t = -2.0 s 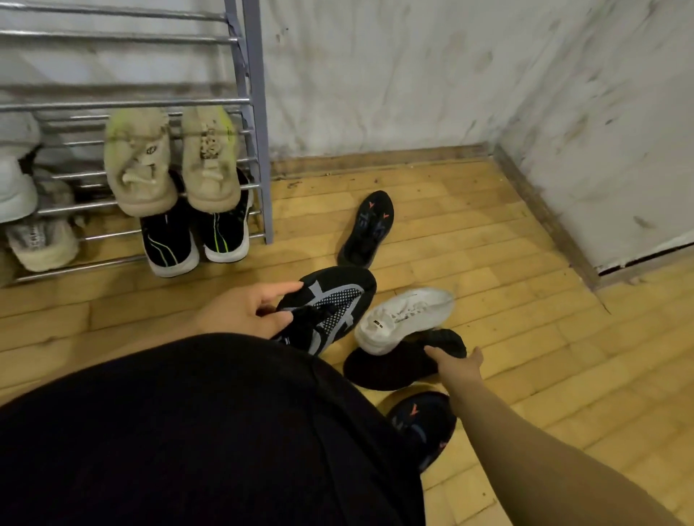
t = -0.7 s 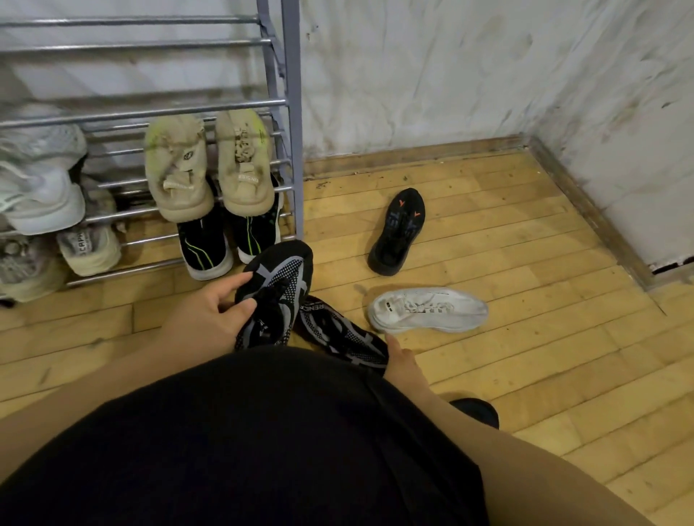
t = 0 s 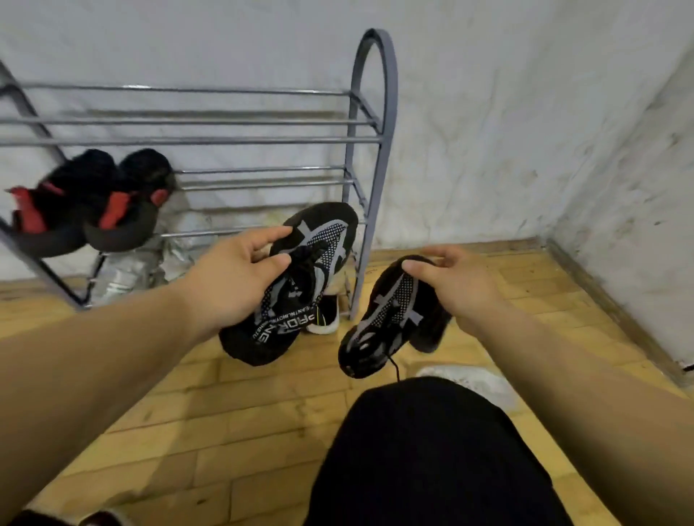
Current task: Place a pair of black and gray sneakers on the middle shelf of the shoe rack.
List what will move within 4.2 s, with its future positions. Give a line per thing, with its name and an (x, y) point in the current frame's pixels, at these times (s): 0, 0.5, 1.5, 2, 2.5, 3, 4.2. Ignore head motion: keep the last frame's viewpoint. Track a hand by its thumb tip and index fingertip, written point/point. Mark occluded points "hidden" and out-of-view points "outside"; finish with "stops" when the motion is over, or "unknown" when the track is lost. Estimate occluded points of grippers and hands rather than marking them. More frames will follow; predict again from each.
black and gray sneaker: (295, 282) (117, 147) (179, 172) (150, 106) (114, 43) outside (185, 233)
black and gray sneaker: (388, 314) (242, 226) (275, 258) (253, 264) (207, 230) (105, 163) (307, 228)
left hand: (286, 255)/(293, 227) (84, 150)/(28, 35) (209, 179)/(205, 139) (203, 161)/(166, 83) (160, 138)/(126, 57) (35, 89)/outside (180, 215)/(184, 180)
right hand: (401, 260)/(415, 249) (259, 119)/(265, 80) (266, 104)/(253, 78) (244, 75)/(234, 39) (204, 63)/outside (147, 185)/(109, 24) (319, 218)/(319, 192)

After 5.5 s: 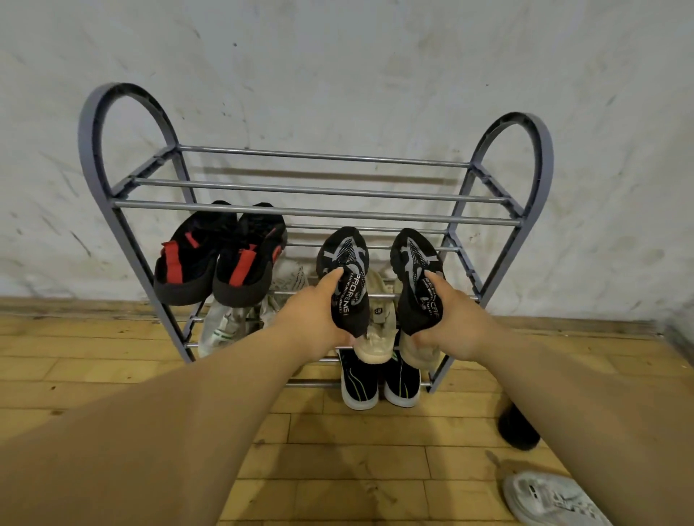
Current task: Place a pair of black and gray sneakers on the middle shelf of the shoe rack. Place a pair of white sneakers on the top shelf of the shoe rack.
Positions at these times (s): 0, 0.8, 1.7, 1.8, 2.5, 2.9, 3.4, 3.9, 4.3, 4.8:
black and gray sneaker: (345, 280) (376, 265) (380, 260) (380, 259) (381, 257) (378, 250) stops
black and gray sneaker: (418, 280) (429, 265) (431, 264) (431, 264) (434, 262) (440, 263) stops
white sneaker: (551, 502) (551, 502) (551, 502) (551, 502) (551, 502) (551, 502) (582, 506) (527, 490) (325, 397) hidden
left hand: (358, 342)/(338, 265) (391, 309)/(365, 254) (381, 324)/(385, 294) (383, 322)/(387, 289) (388, 333)/(380, 289) (471, 443)/(462, 378) (537, 512)/(519, 457) (462, 485)/(450, 430) (336, 479)/(335, 345) unknown
right hand: (405, 345)/(424, 270) (423, 314)/(450, 274) (442, 320)/(433, 301) (439, 318)/(431, 297) (446, 323)/(447, 309) (510, 407)/(506, 383) (543, 518)/(549, 481) (511, 463)/(507, 442) (349, 352)/(335, 312) unknown

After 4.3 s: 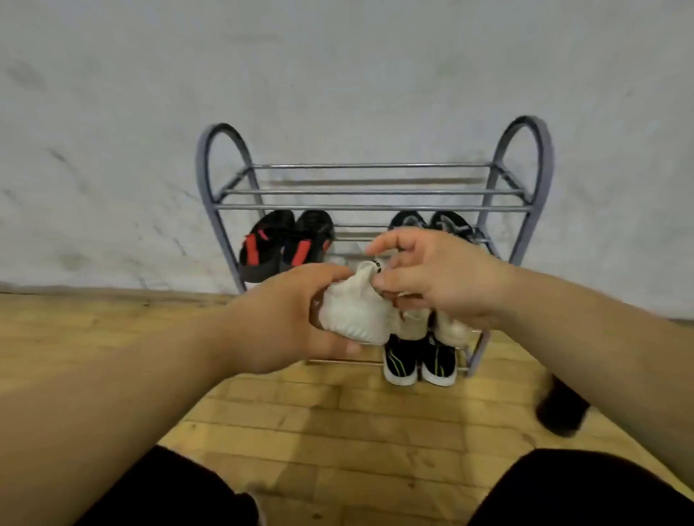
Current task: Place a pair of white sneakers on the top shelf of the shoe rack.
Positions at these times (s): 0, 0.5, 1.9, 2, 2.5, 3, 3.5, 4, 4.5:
white sneaker: (358, 308) outside outside outside (328, 297) (439, 302) (473, 221) (454, 145) (421, 171)
white sneaker: hidden hidden outside outside (197, 314) (336, 318) (351, 284) (318, 288) (310, 293)
left hand: (364, 353)/(365, 283) outside outside outside (212, 249)/(220, 241) (354, 235)/(360, 233) (334, 196)/(339, 190) (320, 196)/(326, 192) (318, 204)/(322, 196)
right hand: (374, 286)/(365, 261) outside outside outside (319, 271)/(303, 253) (439, 271)/(430, 259) (500, 183)/(497, 161) (489, 113)/(488, 93) (405, 244)/(422, 202)

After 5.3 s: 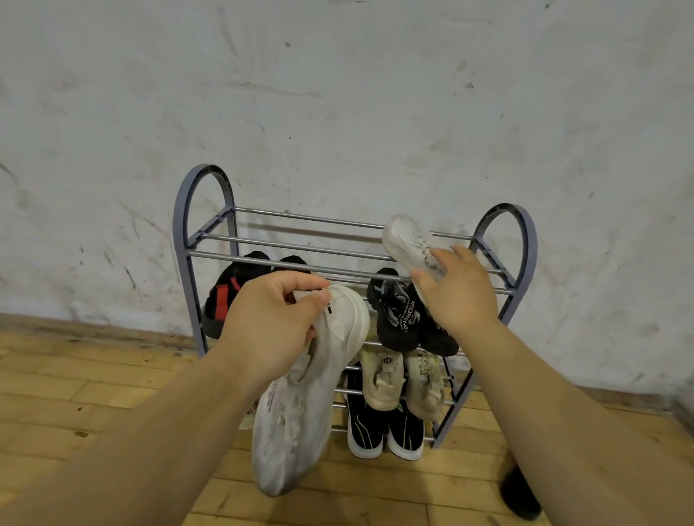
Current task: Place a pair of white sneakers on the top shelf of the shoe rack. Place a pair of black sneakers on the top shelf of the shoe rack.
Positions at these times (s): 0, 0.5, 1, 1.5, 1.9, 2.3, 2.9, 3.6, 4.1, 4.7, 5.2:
white sneaker: (306, 388) (305, 395) (310, 400) (333, 407) (381, 322) (399, 311) (417, 273) (474, 235) (471, 250) (454, 235) (454, 235)
black sneaker with orange marks: (519, 493) (519, 493) (519, 493) (519, 493) (519, 493) (519, 493) (519, 493) (519, 493) (519, 493) (519, 493) (533, 460)
left hand: (323, 287)/(329, 279) (327, 293)/(333, 284) (337, 313)/(332, 304) (364, 332)/(356, 316) (369, 339)/(357, 278) (375, 342)/(396, 302) (406, 294)/(390, 226) (438, 279)/(425, 250) (438, 294)/(426, 249) (500, 486)/(487, 428) (439, 506)/(424, 462)
right hand: (415, 270)/(433, 246) (423, 272)/(436, 247) (357, 383)/(339, 297) (385, 427)/(354, 321) (439, 328)/(448, 246) (473, 321)/(476, 244) (496, 314)/(490, 254) (471, 253)/(483, 233) (504, 266)/(504, 248) (554, 510)/(582, 499) (521, 513)/(518, 479)

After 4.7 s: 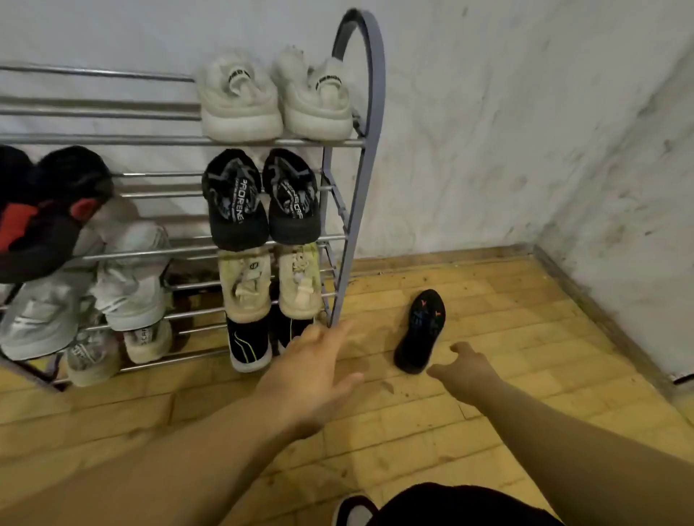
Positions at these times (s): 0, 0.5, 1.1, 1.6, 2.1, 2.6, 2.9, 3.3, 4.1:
black sneaker with orange marks: (420, 331) (419, 325) (367, 389) (355, 440) (348, 436) (62, 442) outside outside outside
black sneaker with orange marks: hidden outside outside outside (473, 478) (309, 367) outside outside (86, 141)
left hand: (363, 369)/(352, 313) (317, 399)/(302, 361) (381, 431)/(357, 336) (393, 409)/(387, 358) (386, 401)/(380, 351) (132, 280)/(102, 181) outside outside outside
right hand: (428, 367)/(454, 348) (409, 372)/(407, 344) (387, 368)/(384, 336) (456, 466)/(483, 446) (463, 452)/(472, 440) (363, 224)/(347, 205) outside outside outside/(37, 16)

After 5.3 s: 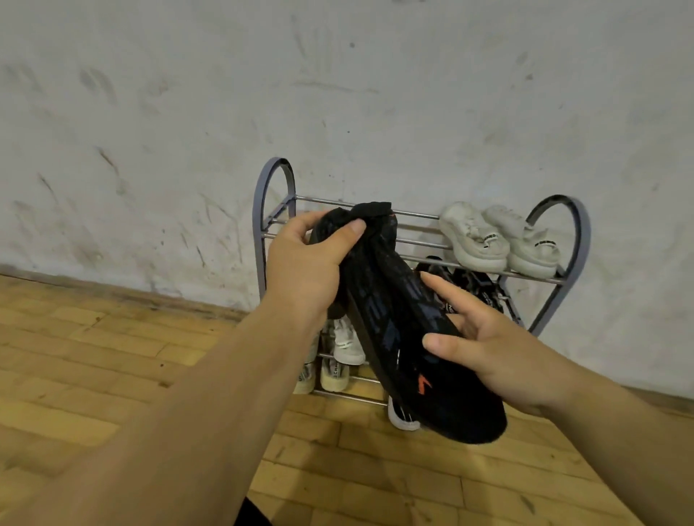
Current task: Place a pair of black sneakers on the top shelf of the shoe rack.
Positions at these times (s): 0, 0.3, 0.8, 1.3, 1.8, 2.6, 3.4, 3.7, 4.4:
black sneaker with orange marks: (407, 331) (463, 369) (504, 377) (448, 235) (473, 274) (441, 252) (427, 266) (412, 255) (342, 219)
black sneaker with orange marks: (381, 238) (382, 233) (382, 233) (382, 233) (382, 233) (382, 233) (370, 241) (341, 226) (289, 217)
left hand: (361, 221)/(339, 211) (426, 295)/(400, 216) (431, 389)/(459, 304) (445, 287)/(403, 224) (476, 303)/(449, 234) (443, 299)/(423, 224) (372, 263)/(365, 229) (343, 247)/(339, 222) (286, 225)/(273, 210)
right hand: (422, 339)/(420, 270) (458, 349)/(451, 283) (501, 353)/(480, 304) (499, 275)/(526, 209) (493, 273)/(523, 219) (466, 286)/(468, 235) (453, 286)/(449, 251) (436, 273)/(429, 242) (349, 205)/(351, 206)

